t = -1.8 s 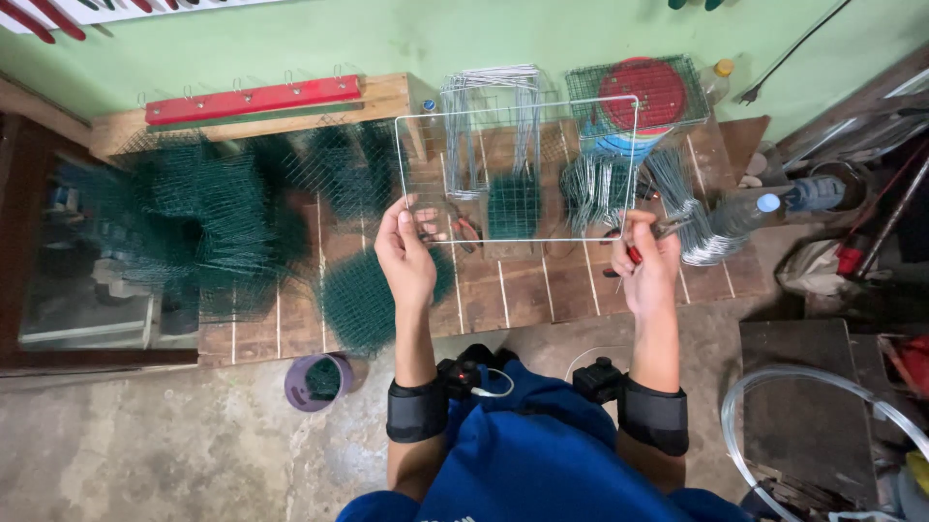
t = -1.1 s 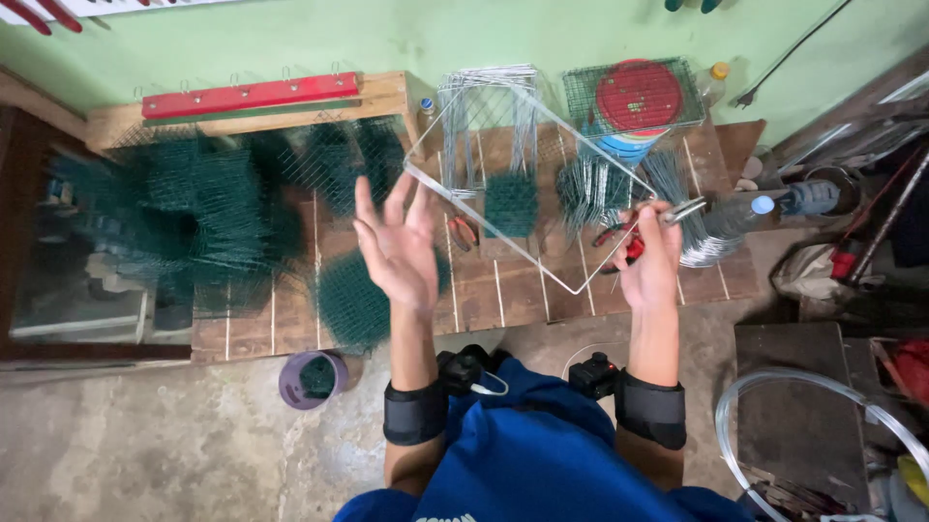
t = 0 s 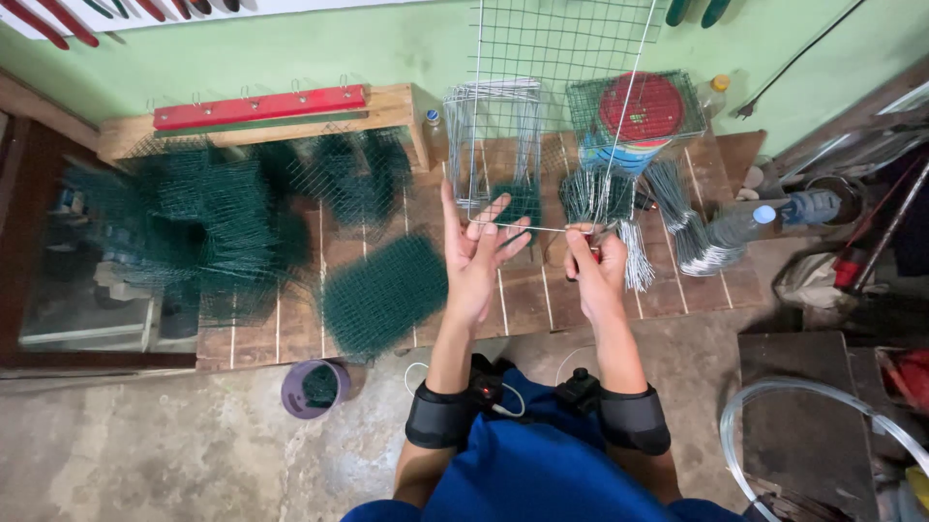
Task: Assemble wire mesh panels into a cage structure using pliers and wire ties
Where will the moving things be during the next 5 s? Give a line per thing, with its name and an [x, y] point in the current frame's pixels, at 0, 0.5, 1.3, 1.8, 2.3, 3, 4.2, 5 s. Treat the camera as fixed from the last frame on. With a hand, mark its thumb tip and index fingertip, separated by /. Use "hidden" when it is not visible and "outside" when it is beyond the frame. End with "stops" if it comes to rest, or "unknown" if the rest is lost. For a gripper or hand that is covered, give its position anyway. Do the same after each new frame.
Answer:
green mesh panel with rectangular wire frame: [555, 110] [536, 106] [528, 109] [523, 109] [505, 113] [491, 111] [496, 117] [516, 123]
red-handled pliers: [595, 246] [585, 245] [578, 246] [577, 248] [566, 250] [543, 254] [536, 256] [564, 253]
left hand: [492, 225]/[443, 185] [523, 244]/[520, 213] [525, 245]/[515, 213] [526, 246]/[512, 211] [517, 238]/[501, 213] [515, 232]/[499, 194] [517, 233]/[507, 203] [522, 241]/[510, 203]
right hand: [572, 233]/[568, 232] [562, 234]/[563, 233] [555, 236]/[554, 235] [554, 235]/[553, 232] [540, 238]/[541, 235] [532, 254]/[529, 253] [540, 243]/[527, 264] [545, 247]/[559, 233]

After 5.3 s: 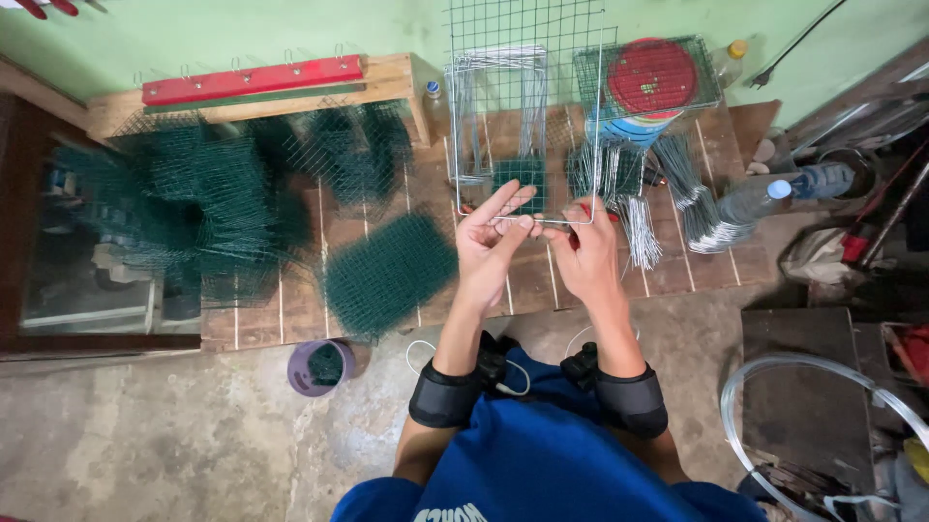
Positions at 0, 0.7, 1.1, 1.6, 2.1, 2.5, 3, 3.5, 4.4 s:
green mesh panel with rectangular wire frame: [525, 99] [482, 98] [462, 99] [464, 98] [464, 93] [461, 93] [465, 94] [495, 79] [437, 77]
red-handled pliers: [569, 235] [542, 233] [535, 234] [538, 234] [541, 235] [543, 232] [538, 237] [552, 223] [514, 225]
left hand: [526, 221]/[515, 182] [506, 222]/[490, 186] [501, 220]/[483, 186] [504, 219]/[488, 188] [501, 216]/[485, 185] [498, 213]/[478, 179] [499, 217]/[474, 179] [468, 216]/[379, 173] [375, 214]/[355, 177]
right hand: [547, 229]/[563, 215] [524, 227]/[530, 218] [519, 224]/[518, 211] [523, 225]/[531, 225] [524, 232]/[538, 226] [524, 229]/[538, 226] [519, 233]/[537, 237] [539, 205]/[535, 198] [504, 193]/[498, 190]

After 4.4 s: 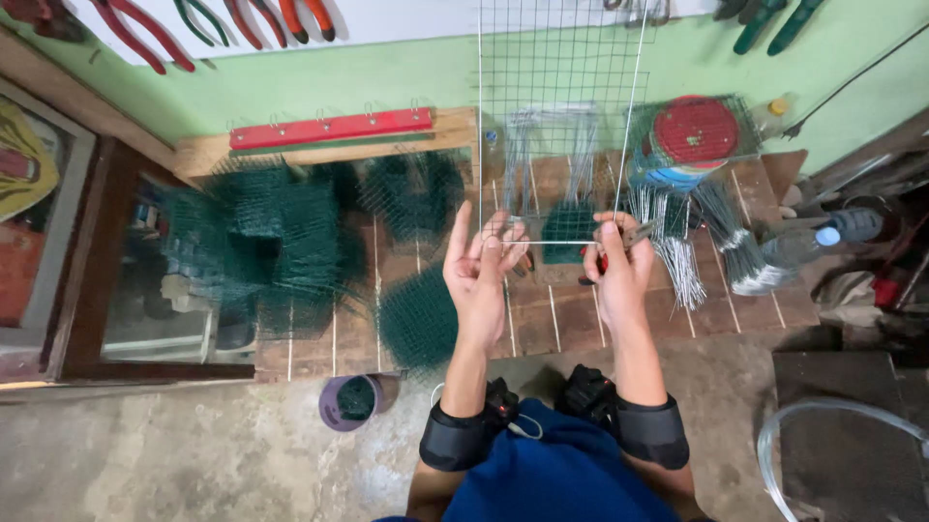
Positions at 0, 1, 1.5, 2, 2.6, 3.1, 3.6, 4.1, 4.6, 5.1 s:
green mesh panel with rectangular wire frame: [557, 116] [565, 120] [549, 130] [551, 132] [553, 137] [548, 132] [541, 136] [548, 138] [556, 142] [560, 146]
red-handled pliers: [615, 252] [627, 243] [627, 249] [624, 252] [620, 255] [619, 249] [615, 256] [616, 261] [567, 289] [563, 288]
left hand: [492, 238]/[468, 204] [502, 236]/[496, 202] [511, 257]/[512, 219] [511, 255]/[514, 223] [531, 270]/[511, 216] [533, 267]/[512, 217] [523, 258]/[501, 222] [519, 260]/[509, 221] [529, 269]/[519, 231] [533, 272]/[523, 233]
right hand: [609, 222]/[599, 219] [621, 216]/[604, 214] [620, 222]/[606, 217] [619, 228]/[606, 221] [615, 229]/[602, 222] [612, 225]/[599, 222] [604, 230]/[592, 229] [615, 255]/[606, 234] [558, 290]/[556, 282] [552, 284]/[545, 261]

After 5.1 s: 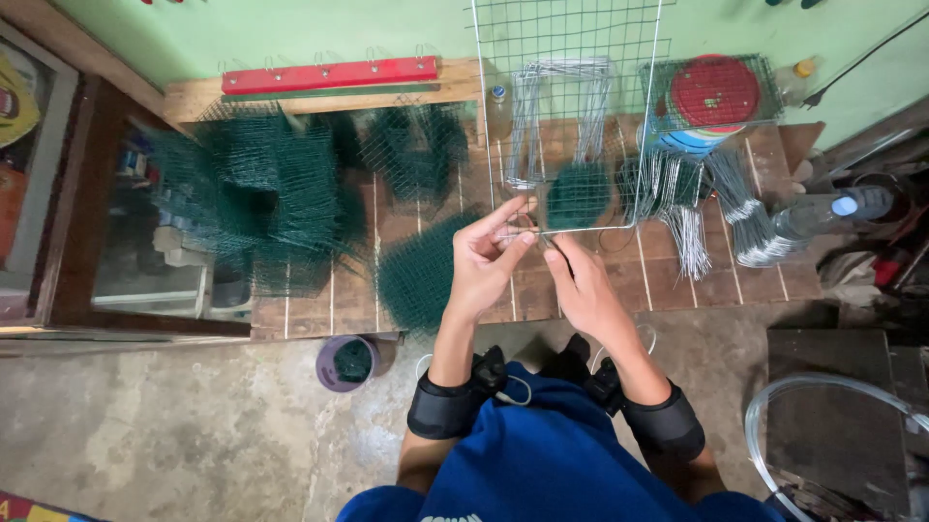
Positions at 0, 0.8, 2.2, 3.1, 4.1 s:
green mesh panel with rectangular wire frame: [566, 104] [600, 121] [607, 114] [578, 110] [524, 88]
red-handled pliers: [560, 255] [565, 255] [575, 260] [563, 252] [644, 233]
left hand: [531, 238]/[522, 197] [531, 246]/[527, 198] [544, 244]/[540, 200] [537, 238]/[526, 203] [510, 228]/[495, 189]
right hand: [549, 251]/[544, 227] [551, 256]/[556, 239] [564, 256]/[567, 252] [553, 246]/[550, 225] [623, 221]/[620, 221]

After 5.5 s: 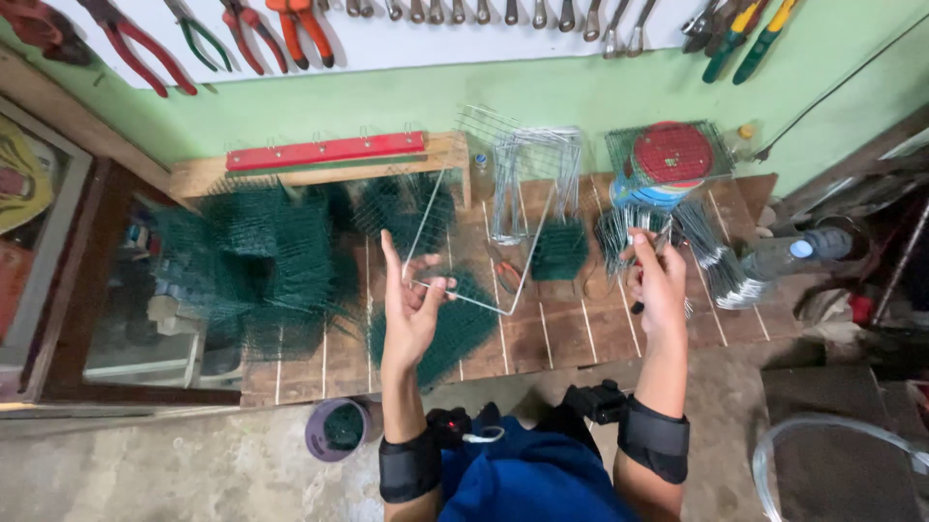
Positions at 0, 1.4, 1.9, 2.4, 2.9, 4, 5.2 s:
green mesh panel with rectangular wire frame: [493, 210] [587, 142] [622, 132] [664, 118] [660, 116] [677, 121] [560, 130]
red-handled pliers: [650, 255] [602, 269] [663, 256] [719, 250] [712, 250] [692, 258] [629, 259]
left hand: [441, 280]/[379, 236] [527, 250]/[452, 207] [600, 251]/[580, 211] [655, 233]/[637, 202] [654, 236]/[640, 211] [662, 241]/[661, 225] [615, 238]/[600, 222]
right hand: [639, 238]/[630, 233] [591, 262]/[603, 257] [646, 251]/[661, 247] [679, 247]/[702, 214] [668, 246]/[704, 217] [674, 235]/[676, 239] [626, 247]/[610, 243]

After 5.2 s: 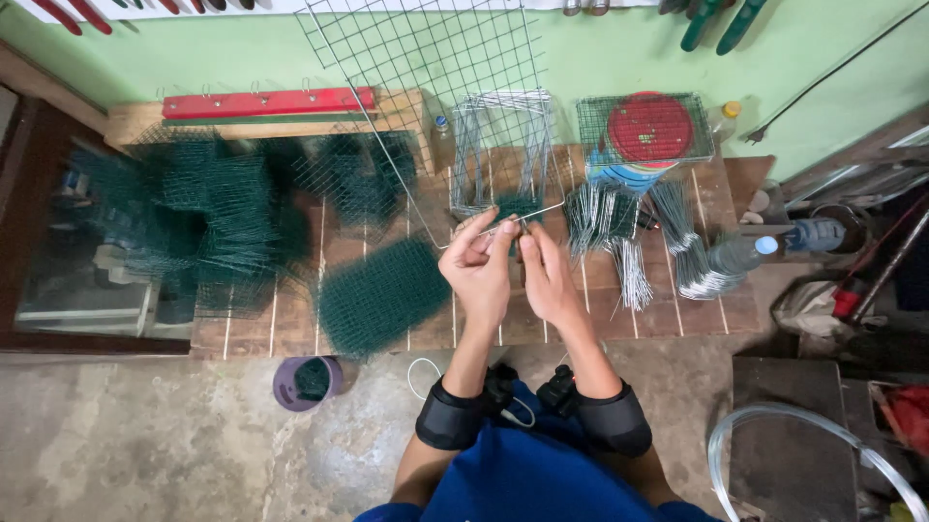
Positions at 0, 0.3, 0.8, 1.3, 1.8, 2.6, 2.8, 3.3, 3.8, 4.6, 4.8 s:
green mesh panel with rectangular wire frame: [453, 107] [460, 107] [467, 109] [514, 124] [520, 130] [513, 124] [495, 109] [492, 110] [498, 114] [540, 116] [538, 113]
red-handled pliers: [533, 249] [535, 248] [539, 250] [562, 245] [562, 245] [557, 248] [554, 248] [556, 250] [606, 241] stops
left hand: [507, 229]/[495, 211] [511, 230]/[499, 213] [511, 233]/[501, 217] [514, 239]/[507, 213] [513, 237]/[507, 212] [524, 240]/[520, 219] [525, 241]/[522, 220] [527, 241]/[523, 220] [517, 238]/[501, 210] [523, 250]/[516, 205] [521, 248]/[513, 206]
right hand: [525, 238]/[518, 231] [527, 236]/[514, 237] [529, 239]/[522, 228] [538, 248]/[549, 223] [539, 244]/[548, 219] [539, 238]/[545, 236] [539, 238]/[542, 238] [540, 241]/[538, 244] [592, 224]/[581, 229] stops

